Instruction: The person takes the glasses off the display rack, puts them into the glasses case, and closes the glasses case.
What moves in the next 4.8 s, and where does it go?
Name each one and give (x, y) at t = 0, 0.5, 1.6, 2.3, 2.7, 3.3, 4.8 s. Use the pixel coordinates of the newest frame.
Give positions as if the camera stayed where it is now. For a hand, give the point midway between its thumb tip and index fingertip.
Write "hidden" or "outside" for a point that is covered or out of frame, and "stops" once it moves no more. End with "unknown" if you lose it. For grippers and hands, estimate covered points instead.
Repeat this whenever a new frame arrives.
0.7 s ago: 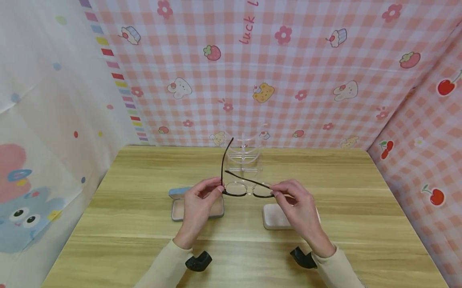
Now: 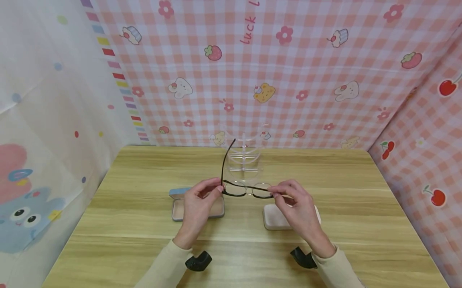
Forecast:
black-framed glasses: (248, 190) (248, 190) (247, 190) (246, 190) (245, 191) (242, 192) (209, 195)
left hand: (222, 182) (222, 183) (224, 188) (224, 190) (224, 191) (220, 191) (186, 197)
right hand: (269, 191) (269, 191) (267, 191) (265, 191) (266, 191) (262, 190) (233, 191)

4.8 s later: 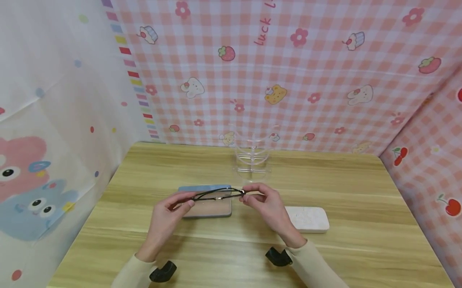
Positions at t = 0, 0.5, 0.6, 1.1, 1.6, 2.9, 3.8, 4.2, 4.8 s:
black-framed glasses: (219, 194) (209, 198) (207, 199) (206, 201) (206, 203) stops
left hand: (195, 195) (187, 195) (185, 195) (183, 197) (184, 198) (185, 199) (182, 185) (185, 187) (186, 189)
right hand: (242, 191) (234, 193) (232, 194) (229, 196) (228, 197) (226, 200) (228, 183) (224, 183) (223, 189)

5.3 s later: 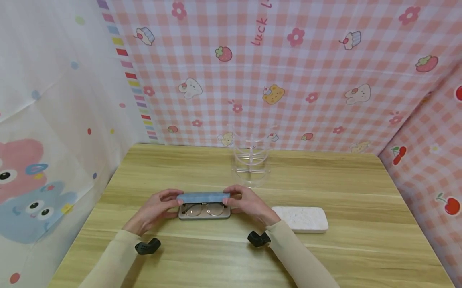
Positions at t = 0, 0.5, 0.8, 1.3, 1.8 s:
right hand: (222, 194) (222, 198) (222, 200) (222, 201) (222, 206)

